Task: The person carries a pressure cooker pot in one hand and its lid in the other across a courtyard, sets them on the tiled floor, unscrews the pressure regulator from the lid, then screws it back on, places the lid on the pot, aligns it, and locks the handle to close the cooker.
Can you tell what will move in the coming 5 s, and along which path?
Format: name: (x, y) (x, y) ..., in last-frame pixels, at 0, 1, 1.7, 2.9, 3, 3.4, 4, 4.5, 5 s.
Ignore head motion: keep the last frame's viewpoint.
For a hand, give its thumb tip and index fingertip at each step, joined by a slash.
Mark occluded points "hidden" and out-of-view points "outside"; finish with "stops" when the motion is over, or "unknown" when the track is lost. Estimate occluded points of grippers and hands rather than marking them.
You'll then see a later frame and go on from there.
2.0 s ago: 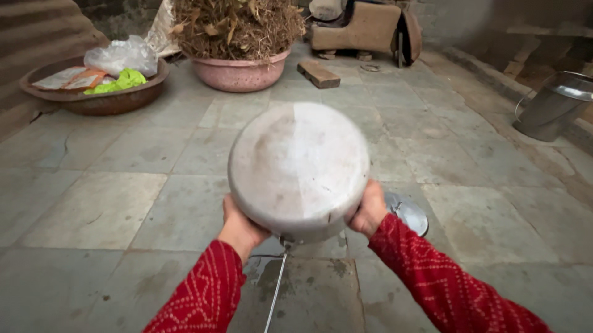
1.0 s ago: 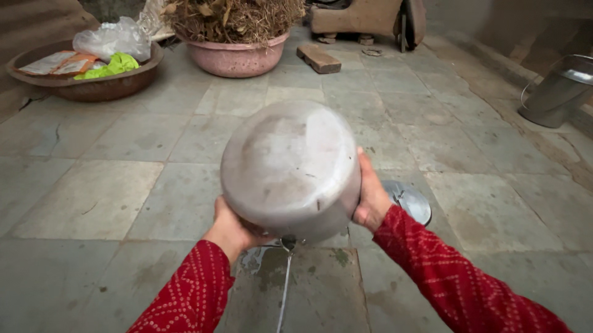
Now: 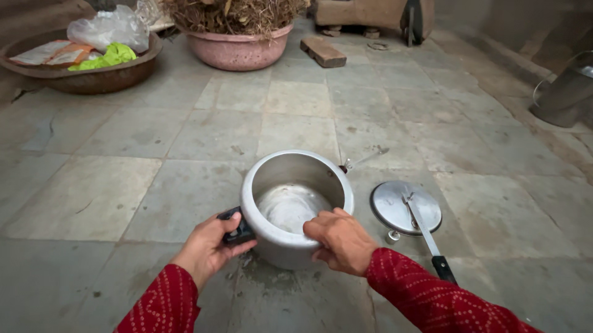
small metal pressure regulator: (393, 237) (393, 237) (393, 237) (418, 210) (421, 215) (427, 216) hidden hidden hidden
left hand: (237, 215)/(240, 212) (227, 222)/(227, 220) (302, 197)/(310, 186) (427, 216)/(419, 194) (420, 211)/(417, 198) (416, 213)/(414, 213) (387, 222)/(397, 219) (393, 229)/(400, 228) (391, 230)/(399, 227)
right hand: (320, 259)/(317, 242) (306, 247)/(301, 228) (403, 235)/(391, 219) (433, 220)/(418, 199) (432, 222)/(414, 203) (430, 225)/(418, 218) (465, 198)/(455, 194) (438, 223)/(451, 242) (419, 236)/(419, 237)

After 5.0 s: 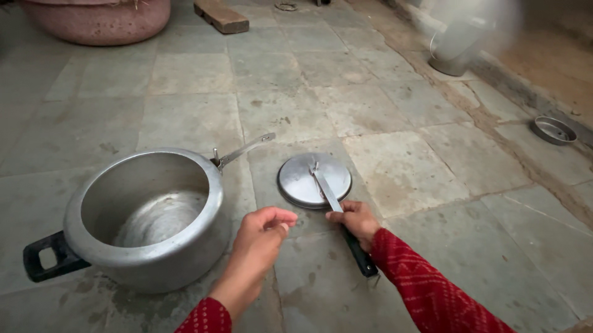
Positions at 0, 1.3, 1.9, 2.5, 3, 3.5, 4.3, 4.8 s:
pressure cooker lid with black handle: (315, 180) (319, 172) (306, 161) (301, 160) (317, 155) (317, 153) (369, 125) (338, 143)
left hand: (284, 227)/(294, 221) (279, 211)/(289, 204) (315, 205)/(320, 212) (313, 217)/(312, 198) (303, 213)/(309, 203) (304, 211)/(308, 202) (345, 187)/(344, 174) (268, 177)/(263, 127)
right hand: (328, 217)/(329, 217) (394, 207)/(381, 192) (326, 226)/(314, 224) (337, 230)/(331, 240) (373, 230)/(340, 182) (388, 222)/(355, 183) (350, 206)/(344, 205) (388, 202)/(387, 191)

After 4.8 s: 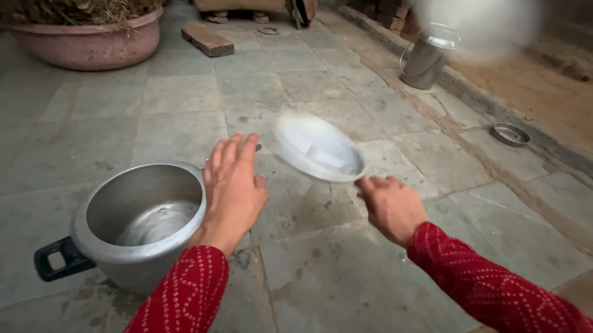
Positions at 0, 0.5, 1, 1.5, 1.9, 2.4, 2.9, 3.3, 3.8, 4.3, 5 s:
pressure cooker lid with black handle: (319, 148) (341, 134) (331, 123) (333, 151) (329, 148) (325, 167) (307, 160) (301, 151) (294, 152) (308, 152) (312, 137)
small metal pressure regulator: hidden hidden hidden hidden hidden hidden (360, 182) (365, 177) (376, 166) hidden hidden
left hand: (258, 179)/(252, 136) (233, 199)/(229, 144) (243, 201)/(235, 161) (289, 189)/(268, 175) (322, 177)/(319, 204) (321, 181)/(304, 179) (318, 196)/(284, 178) (314, 195)/(281, 169) (303, 196)/(270, 173) (294, 177)/(286, 167) (272, 157)/(288, 165)
right hand: (364, 198)/(364, 188) (368, 190)/(368, 182) (371, 187)/(369, 178) (343, 218)/(344, 224) (328, 185)/(322, 206) (308, 212)/(316, 242) (365, 193)/(347, 181) (362, 167)/(363, 172) (379, 149)/(372, 147) (334, 184)/(337, 205) (307, 211)/(299, 210)

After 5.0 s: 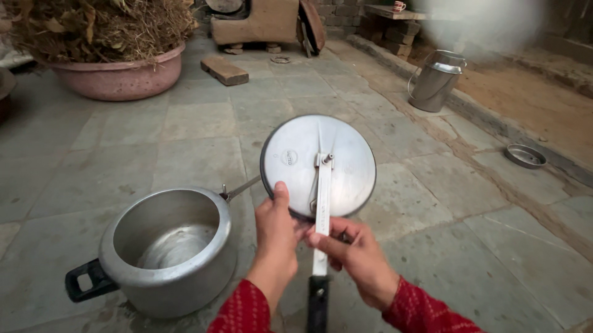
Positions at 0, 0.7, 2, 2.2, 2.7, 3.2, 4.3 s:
pressure cooker lid with black handle: (319, 166) (338, 168) (320, 177) (319, 177) (319, 179) (318, 184) (312, 181)
small metal pressure regulator: hidden hidden (365, 187) (365, 188) (356, 186) (361, 190) (350, 190)
left hand: (281, 185)/(296, 193) (323, 210)/(311, 245) (318, 234)/(290, 219) (313, 234)/(287, 212) (314, 236)/(285, 214) (311, 239)/(282, 213) (308, 238)/(278, 214)
right hand: (314, 239)/(306, 237) (340, 232)/(329, 228) (366, 193)/(357, 178) (364, 194)/(357, 179) (367, 188)/(355, 179) (355, 200)/(350, 182) (352, 199)/(344, 183)

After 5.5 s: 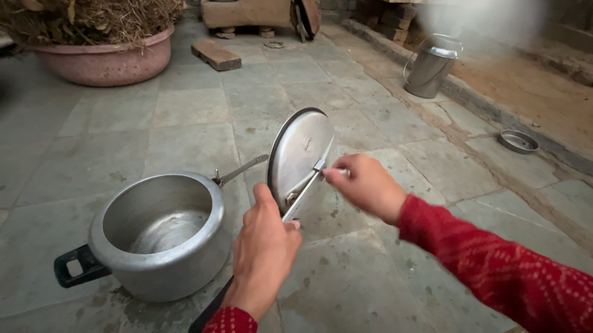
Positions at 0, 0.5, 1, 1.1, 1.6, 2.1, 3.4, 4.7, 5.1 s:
pressure cooker lid with black handle: (302, 164) (296, 154) (268, 152) (259, 152) (201, 166) (215, 177) (212, 168) (206, 159) (203, 161)
small metal pressure regulator: (341, 172) (332, 163) (337, 151) (327, 148) (296, 162) (274, 153) (252, 150) (252, 144) (246, 148)
left hand: (293, 222)/(267, 201) (290, 214)/(260, 192) (251, 212)/(236, 188) (241, 209)/(228, 186) (191, 224)/(174, 202) (210, 225)/(192, 216) (214, 218)/(185, 210) (209, 208)/(167, 189) (207, 207)/(153, 178)
right hand: (326, 172)/(332, 179) (324, 168)/(329, 165) (345, 137)/(337, 149) (332, 133)/(330, 152) (298, 162)/(286, 148) (287, 142)/(268, 141) (256, 146)/(250, 138) (259, 138)/(253, 130) (248, 152)/(245, 134)

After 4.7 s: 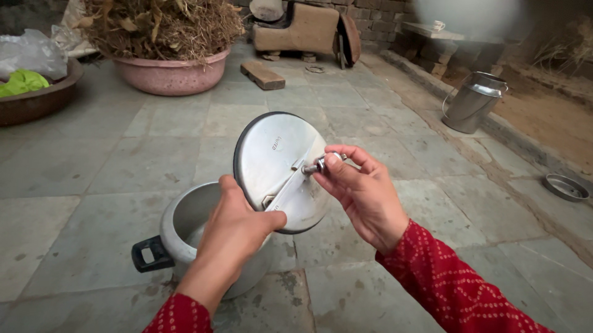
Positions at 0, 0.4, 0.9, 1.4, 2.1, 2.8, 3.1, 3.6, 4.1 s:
pressure cooker lid with black handle: (282, 172) (278, 174) (277, 178) (273, 173) (281, 173) (278, 160) (279, 170) (296, 167) (276, 156)
small metal pressure regulator: (325, 164) (320, 166) (317, 177) (336, 179) (323, 180) (322, 167) (338, 178) (353, 167) (346, 200)
left hand: (281, 217)/(244, 195) (279, 216)/(233, 184) (276, 218)/(239, 193) (270, 212)/(232, 188) (278, 217)/(236, 184) (277, 207)/(233, 174) (275, 213)/(234, 181) (295, 211)/(250, 184) (281, 195)/(231, 174)
right hand: (334, 159)/(327, 151) (323, 170)/(320, 154) (308, 184)/(315, 167) (327, 188)/(324, 172) (325, 186)/(322, 170) (330, 165)/(318, 165) (326, 186)/(320, 177) (323, 156)/(341, 170) (338, 210)/(334, 201)

